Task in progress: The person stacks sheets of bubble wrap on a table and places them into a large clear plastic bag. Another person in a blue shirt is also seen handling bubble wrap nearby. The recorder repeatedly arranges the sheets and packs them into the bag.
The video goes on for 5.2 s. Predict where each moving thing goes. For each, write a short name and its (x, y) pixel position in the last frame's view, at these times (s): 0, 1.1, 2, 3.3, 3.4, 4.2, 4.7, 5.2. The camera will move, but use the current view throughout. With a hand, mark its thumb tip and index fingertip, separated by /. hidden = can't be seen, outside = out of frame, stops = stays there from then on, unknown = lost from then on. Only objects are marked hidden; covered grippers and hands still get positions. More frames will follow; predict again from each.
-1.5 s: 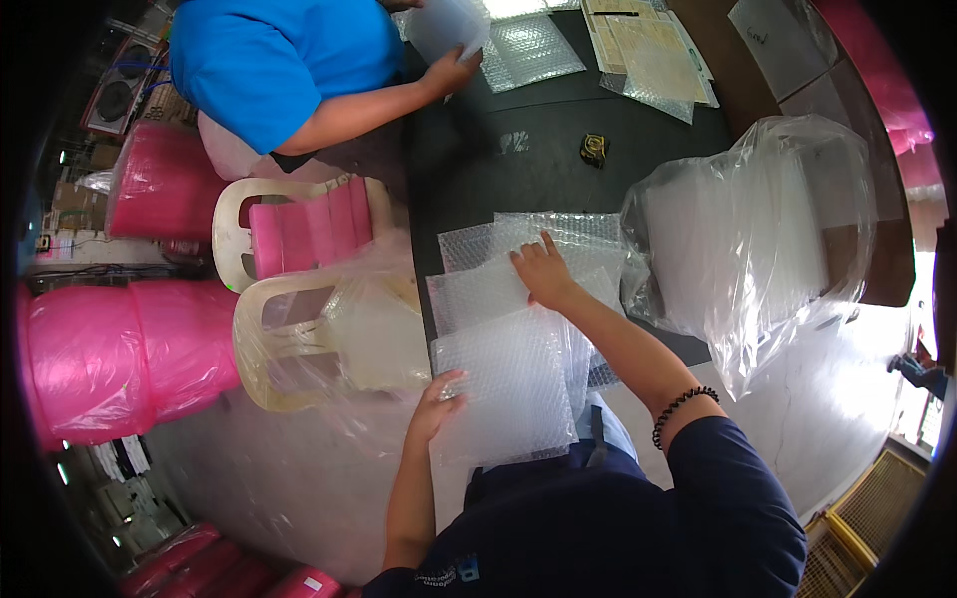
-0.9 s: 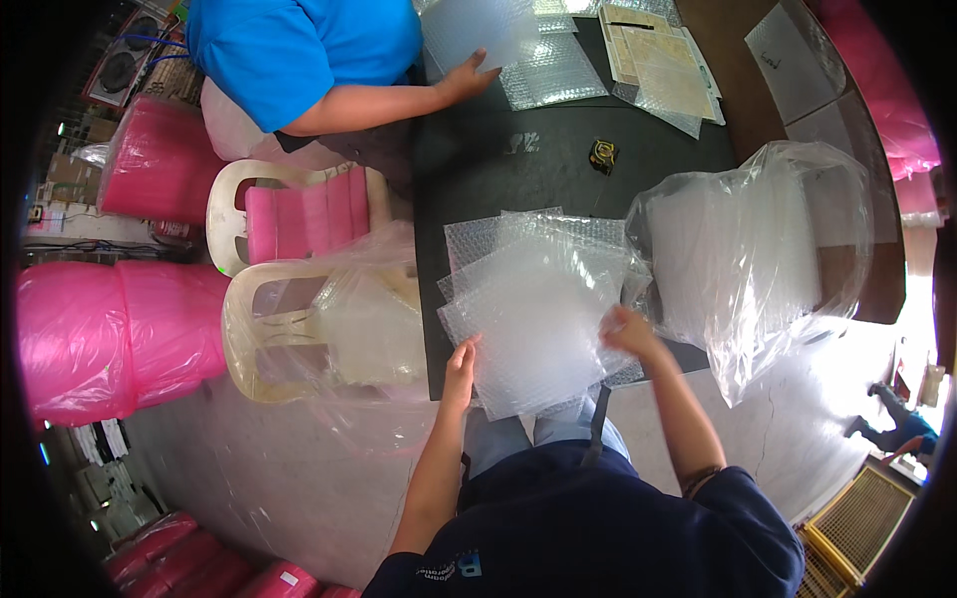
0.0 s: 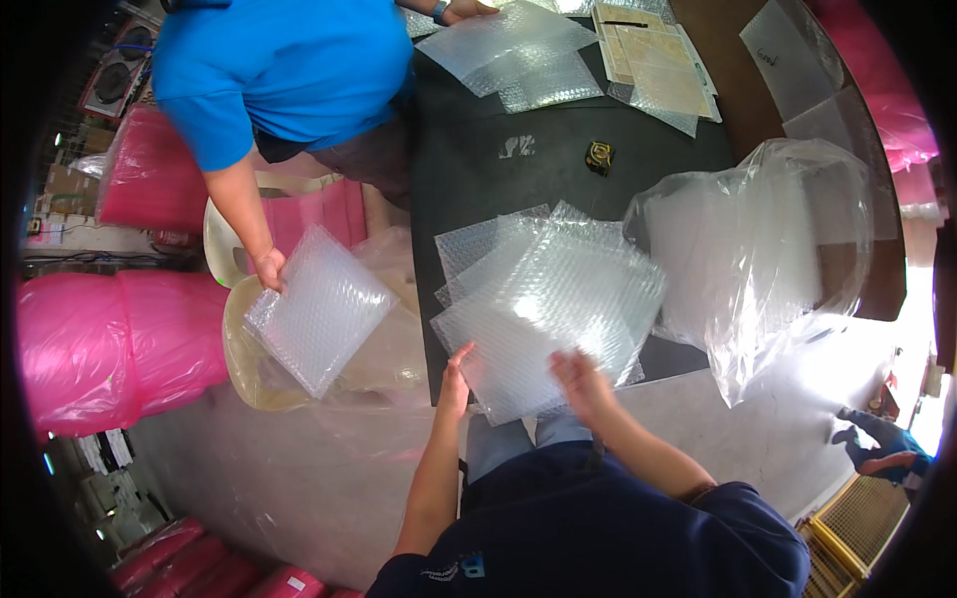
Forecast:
stack of bubble wrap sheets: (523, 347) (514, 360) (522, 358) (514, 356) (517, 359) (508, 364) (518, 355) (517, 351)
bubble wrap sheet: hidden hidden (572, 270) (515, 350) hidden hidden hidden hidden
bubble wrap sheet: hidden hidden hidden (601, 313) (586, 304) (525, 345) hidden hidden
bubble wrap sheet: hidden hidden hidden (547, 266) (547, 266) (547, 266) (547, 266) (525, 321)
left hand: (455, 361)/(474, 344) (463, 354)/(474, 346) (488, 358)/(475, 337) (479, 355)/(479, 347) (489, 361)/(476, 349) (432, 339)/(471, 335) (497, 361)/(470, 330) (440, 337)/(472, 331)
right hand: (578, 350)/(569, 356) (627, 289)/(613, 293) (663, 252)/(627, 242) (578, 356)/(567, 355) (600, 337)/(600, 324) (531, 338)/(529, 324) (561, 269)/(562, 244) (572, 349)/(562, 353)

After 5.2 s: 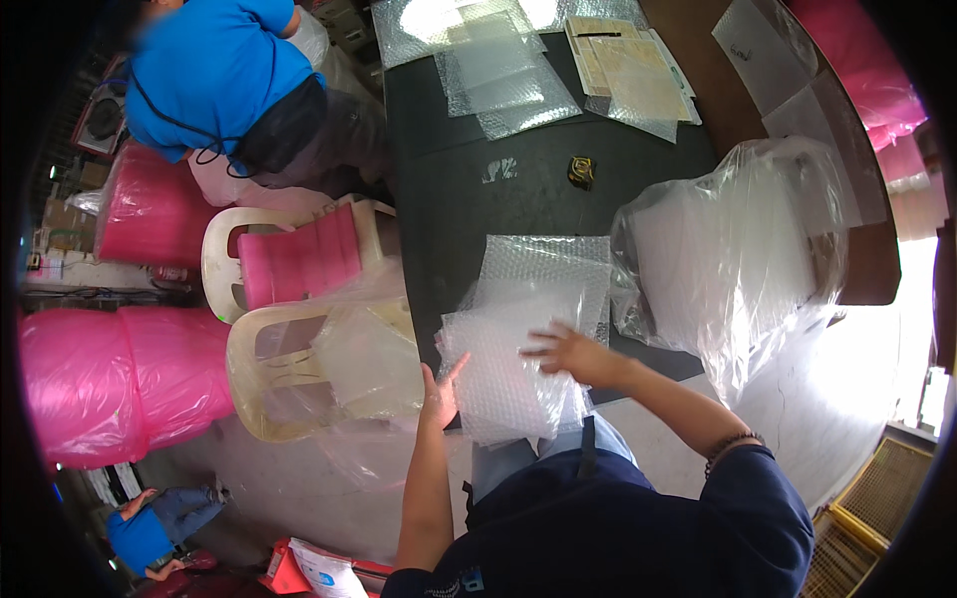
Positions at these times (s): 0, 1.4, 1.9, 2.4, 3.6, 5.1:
stack of bubble wrap sheets: (511, 374) (513, 373) (517, 364) (511, 341) (561, 289) (543, 285)
bubble wrap sheet: (547, 257) (547, 267) (519, 317) hidden hidden hidden
left hand: (436, 364)/(467, 356) (479, 377)/(466, 357) (457, 367)/(447, 346) (479, 389)/(451, 350) (510, 340)/(490, 303) (504, 327)/(497, 309)
right hand: (565, 367)/(555, 372) (545, 263)/(538, 228) (589, 390)/(572, 397) (573, 340)/(572, 318) (574, 362)/(556, 331) (611, 211)/(571, 222)

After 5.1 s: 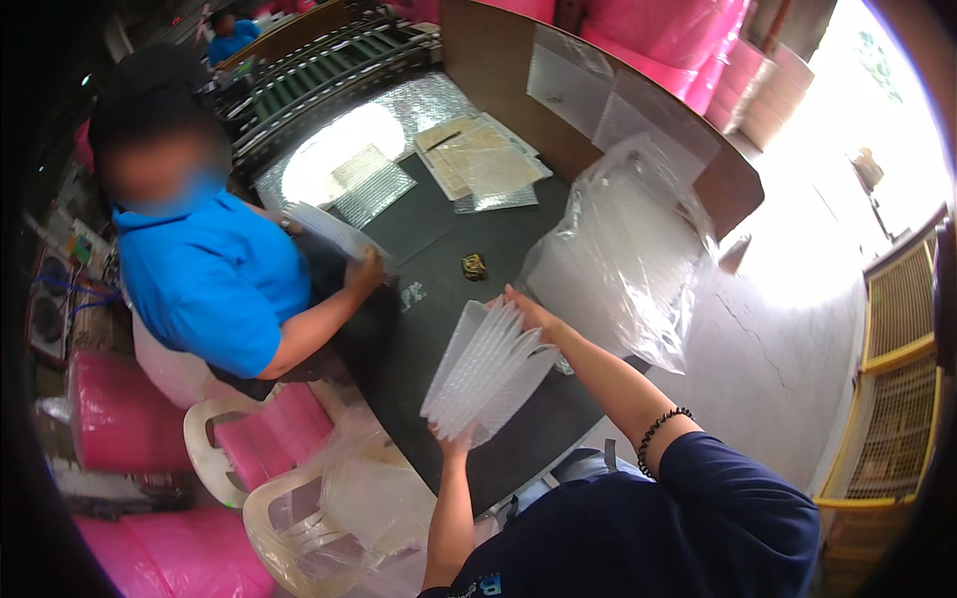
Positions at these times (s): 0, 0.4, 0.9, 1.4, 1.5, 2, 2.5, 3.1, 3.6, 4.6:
stack of bubble wrap sheets: (486, 368) (484, 384) (652, 276) (662, 266) (653, 269) (661, 267) hidden hidden hidden hidden
large clear plastic bag of bubble wrap: (624, 257) (624, 257) (624, 257) (624, 257) (624, 257) (624, 257) (610, 263) (605, 258) (600, 269) (608, 277)
left hand: (473, 416)/(460, 404) (445, 426)/(436, 409) (625, 310)/(582, 274) (561, 315)/(565, 317) (557, 299)/(561, 300) (637, 285)/(615, 272) (666, 287)/(658, 303) (655, 260)/(660, 264) (637, 276)/(646, 284) (538, 311)/(533, 324)
right hand: (508, 286)/(484, 309) (561, 339)/(524, 324) (711, 287)/(690, 244) (734, 263)/(710, 257) (717, 259)/(697, 254) (654, 218)/(642, 207) (609, 212)/(605, 217) (578, 298)/(585, 256) (583, 327)/(582, 276) (560, 337)/(562, 301)

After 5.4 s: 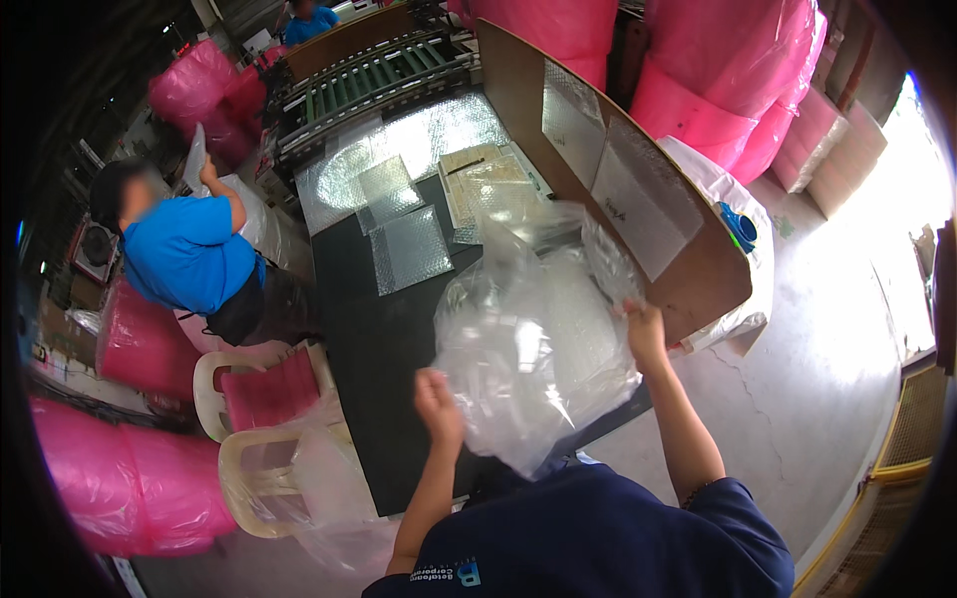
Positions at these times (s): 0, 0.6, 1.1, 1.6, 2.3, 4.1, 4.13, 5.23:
large clear plastic bag of bubble wrap: (535, 341) (553, 339) (579, 354) (571, 365) (600, 349) (583, 370) stops
left hand: (436, 375)/(441, 380) (441, 376)/(455, 384) (432, 360)/(445, 366) (527, 254)/(531, 267) (565, 394)/(559, 386) (561, 395)/(573, 375) (560, 395)/(571, 375) (534, 391)/(536, 387)
right hand: (631, 306)/(622, 305) (651, 311)/(646, 305) (692, 389)/(688, 384) (644, 400)/(630, 389) (641, 370)/(643, 354) (584, 399)/(585, 394) (585, 399)/(586, 392) (593, 375)/(599, 368)

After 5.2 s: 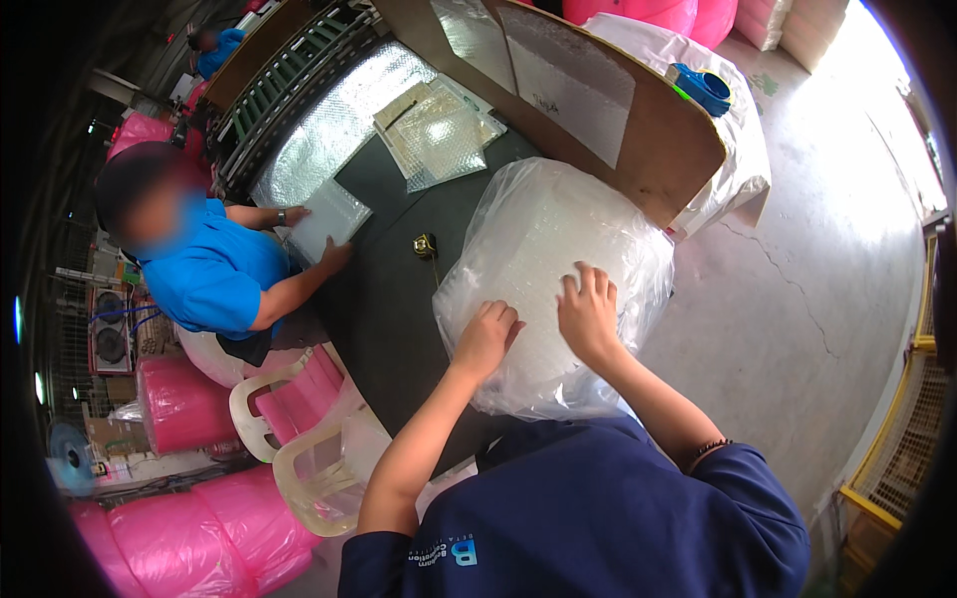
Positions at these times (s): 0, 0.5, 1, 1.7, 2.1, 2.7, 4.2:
left hand: (513, 323)/(515, 318) (525, 334)/(525, 321) (527, 331)/(523, 319) (525, 316)/(525, 311) (503, 328)/(514, 320) (517, 321)/(523, 314) (474, 333)/(474, 324)
right hand: (569, 291)/(574, 282) (545, 330)/(551, 319) (549, 316)/(556, 313) (559, 319)/(559, 311) (541, 317)/(551, 308) (537, 326)/(551, 314) (541, 330)/(540, 291)

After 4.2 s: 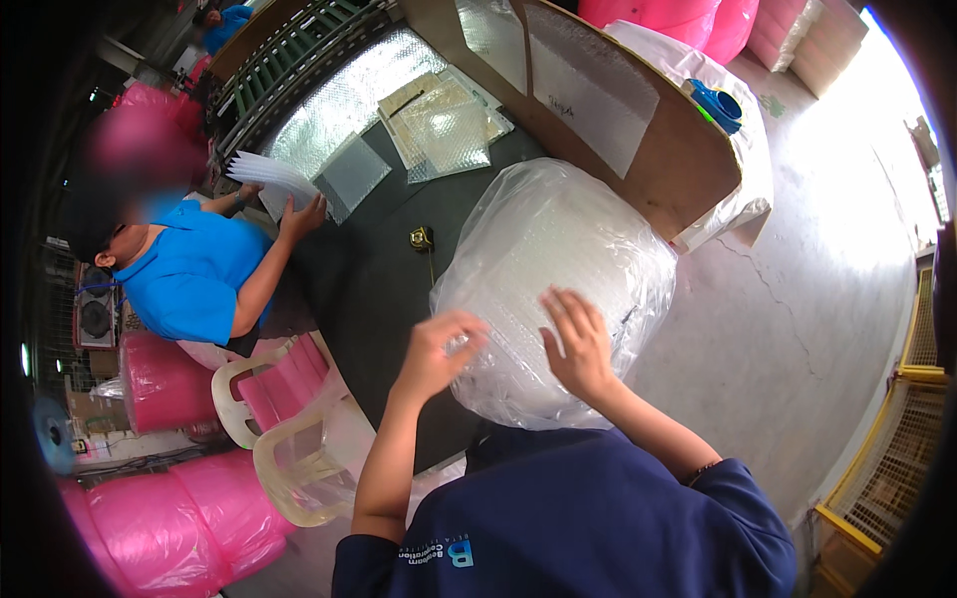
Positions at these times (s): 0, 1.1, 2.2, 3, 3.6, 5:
large clear plastic bag of bubble wrap: (553, 292) (561, 245) (504, 287) stops
left hand: (475, 334)/(476, 324) (453, 330)/(468, 306) (373, 458)/(392, 456) (366, 439)/(380, 456) (378, 455)/(396, 471) (381, 455)/(387, 477)
right hand: (542, 335)/(544, 296) (647, 234)/(662, 201) (328, 449)/(296, 413) (317, 391)/(307, 367) (338, 465)/(313, 454) (367, 430)/(374, 387)

